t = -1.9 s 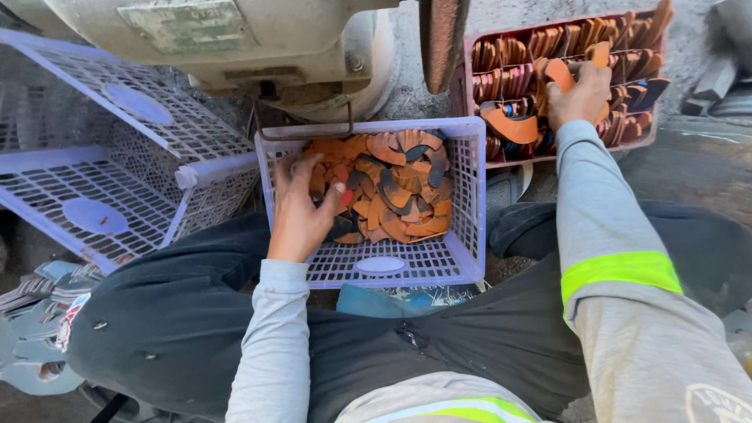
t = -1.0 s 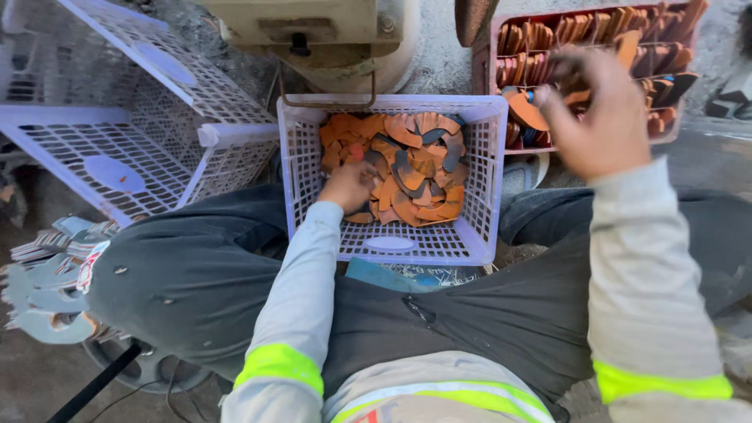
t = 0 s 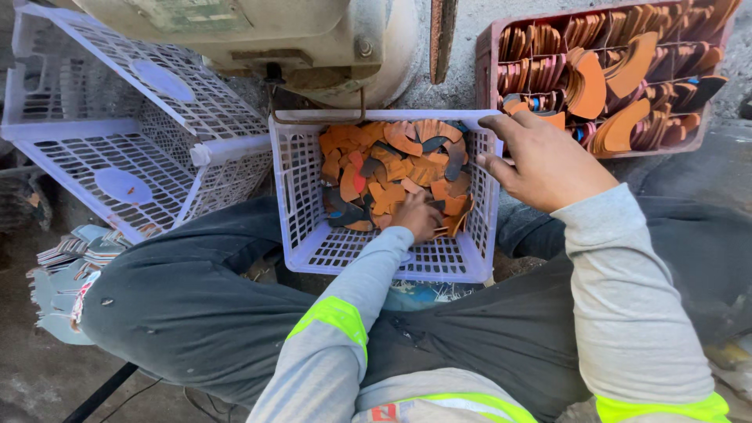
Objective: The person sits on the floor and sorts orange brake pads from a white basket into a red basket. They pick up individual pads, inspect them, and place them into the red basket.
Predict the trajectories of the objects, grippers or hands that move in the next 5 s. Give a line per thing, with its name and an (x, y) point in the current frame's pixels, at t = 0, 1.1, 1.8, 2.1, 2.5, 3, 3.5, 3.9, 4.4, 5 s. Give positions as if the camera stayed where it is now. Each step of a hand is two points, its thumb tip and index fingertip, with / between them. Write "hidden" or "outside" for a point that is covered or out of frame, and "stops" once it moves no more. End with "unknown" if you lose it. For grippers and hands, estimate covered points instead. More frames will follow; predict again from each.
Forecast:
pair of orange curved brake pads: hidden (432, 140) (434, 138) (391, 158) (362, 215) (354, 239) (345, 236) (356, 230) (370, 209) (385, 216)
left hand: (434, 224)/(447, 218) (415, 138)/(424, 142) (377, 143)/(368, 130) (382, 152)/(382, 142) (359, 211)/(362, 204) (337, 199)/(341, 177) (323, 194)/(336, 171) (327, 188)/(339, 172) (330, 185)/(339, 166) (358, 185)/(366, 172)
right hand: (484, 160)/(488, 121) (452, 154)/(460, 142) (435, 145)/(433, 123) (399, 186)/(406, 154) (377, 249)/(373, 216) (374, 277)/(362, 234) (365, 279)/(359, 247) (373, 268)/(370, 234) (406, 231)/(382, 206) (392, 215)/(399, 208)

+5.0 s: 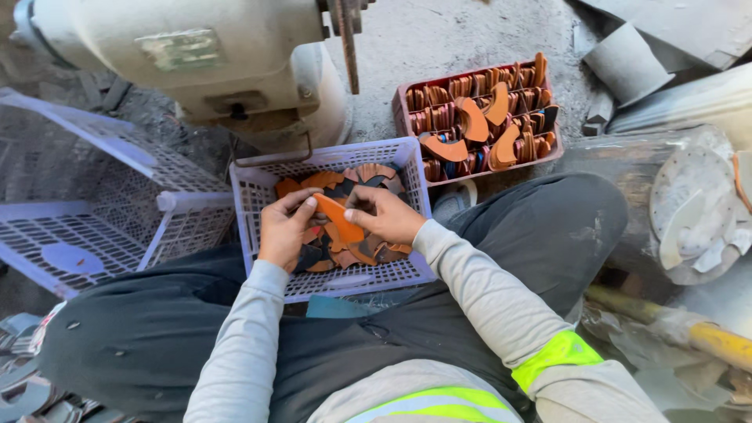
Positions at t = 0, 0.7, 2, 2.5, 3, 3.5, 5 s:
pair of orange curved brake pads: (340, 219) (453, 133) (445, 147) stops
left hand: (313, 200)/(319, 191) (339, 204)/(338, 192) (309, 227)/(308, 227) (332, 234)/(326, 228) (351, 241)/(363, 216) (397, 248)/(387, 242) (325, 197)/(319, 186)
right hand: (345, 215)/(350, 212) (455, 148)/(459, 129) (389, 213)/(387, 189) (379, 203)/(377, 184) (380, 197)/(379, 179) (381, 190)/(377, 170) (384, 186)/(384, 166)

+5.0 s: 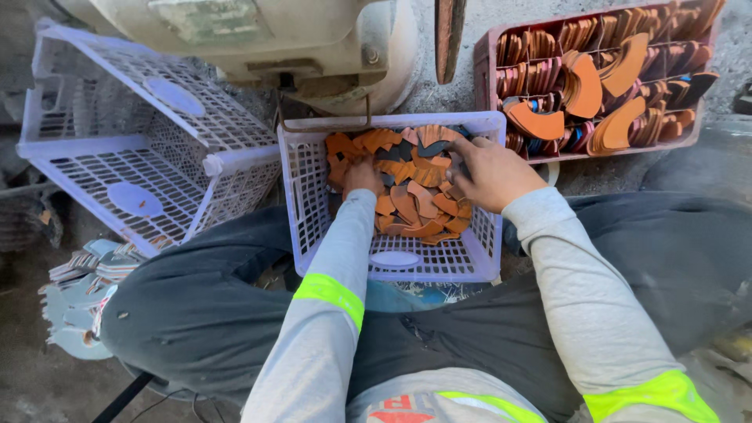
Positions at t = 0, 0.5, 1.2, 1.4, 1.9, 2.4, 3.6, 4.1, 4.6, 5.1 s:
pair of brown-faced orange brake pads: hidden (419, 171) (456, 138) (456, 139) (458, 145) (392, 189) (382, 188) (369, 188) (383, 191) (393, 185)
left hand: (379, 164)/(374, 149) (417, 174)/(416, 168) (382, 140)/(369, 121) (375, 142)/(367, 119) (422, 170)/(428, 153) (374, 175)/(388, 171) (356, 159)/(368, 142) (340, 151)/(359, 140) (368, 168)/(375, 150) (382, 174)/(386, 154)
right hand: (453, 175)/(456, 147) (443, 177)/(445, 146) (466, 152)/(472, 146) (466, 148)/(476, 144) (464, 130)/(455, 132) (399, 218)/(390, 182) (395, 218)/(381, 178) (402, 223)/(381, 186) (388, 220)/(394, 189) (401, 215)/(408, 187)

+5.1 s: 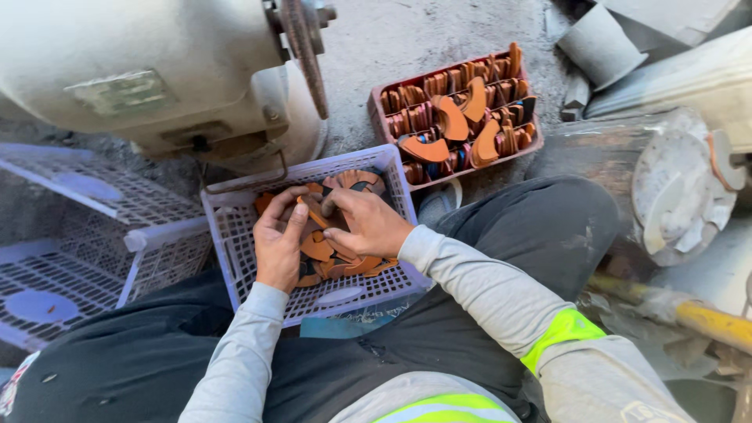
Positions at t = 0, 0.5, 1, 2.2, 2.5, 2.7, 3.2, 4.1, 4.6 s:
pair of brown-faced orange brake pads: (315, 213) (427, 94) (411, 107) (414, 116) stops
left hand: (304, 206)/(304, 191) (319, 210)/(312, 189) (309, 209)/(304, 194) (322, 251)/(322, 237) (315, 234)/(311, 216) (321, 238)/(322, 233) (291, 230)/(275, 212) (311, 204)/(298, 191) (352, 199)/(351, 193)
right hand: (327, 236)/(328, 211) (420, 109)/(436, 95) (403, 108)/(414, 104) (383, 188)/(384, 165) (379, 190)/(378, 164) (383, 190)/(381, 162) (378, 193)/(377, 169) (375, 195)/(374, 173) (360, 203)/(356, 184)

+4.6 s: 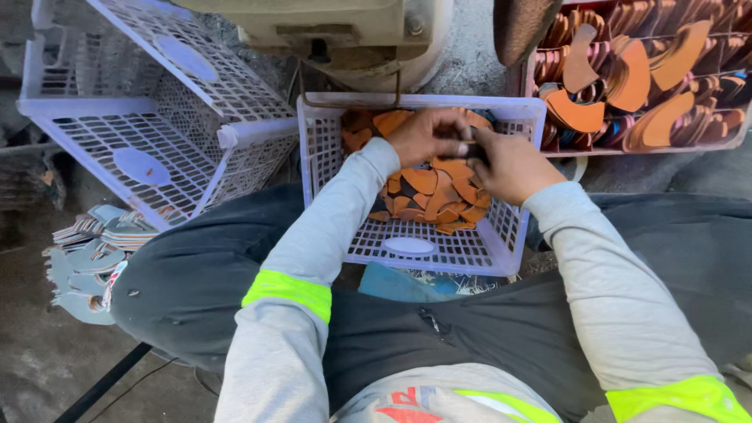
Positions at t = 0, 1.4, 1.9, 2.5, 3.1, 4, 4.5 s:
dark-faced curved brake pads: (472, 146) (479, 144) (473, 131) (446, 165) (424, 158) (401, 177) (399, 184)
left hand: (461, 152)/(461, 143) (378, 151)/(365, 114) (408, 139)/(409, 116) (414, 173)/(407, 154) (412, 167)/(399, 145) (371, 141)/(387, 121) (376, 160)/(399, 123)
right hand: (472, 164)/(473, 137) (489, 143)/(495, 130) (483, 130)/(487, 127) (459, 165)/(454, 152) (439, 186)/(438, 169) (432, 220)/(409, 180) (425, 230)/(410, 197)

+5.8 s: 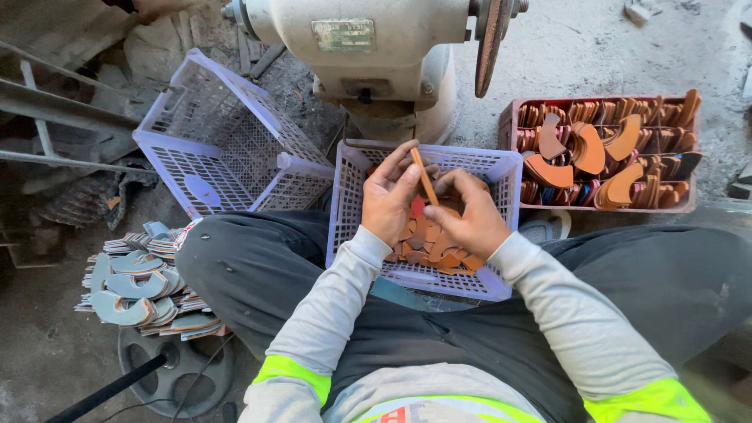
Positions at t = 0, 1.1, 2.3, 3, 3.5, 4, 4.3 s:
dark-faced curved brake pads: (424, 177) (426, 176) (444, 177) (450, 185) (435, 213) (441, 194) (430, 194)
brown and dark grey brake pad: hidden hidden hidden (418, 190) (410, 226) (419, 194) (408, 196)
left hand: (415, 167)/(415, 140) (408, 170)/(413, 157) (389, 229)/(393, 213) (422, 184)/(421, 176) (405, 213)/(411, 220) (407, 192)/(408, 186) (402, 190)/(405, 187)
right hand: (423, 211)/(434, 192) (439, 206)/(444, 192) (441, 196)/(440, 190) (430, 194)/(436, 194) (430, 216)/(419, 197) (427, 208)/(425, 183) (434, 200)/(433, 182)

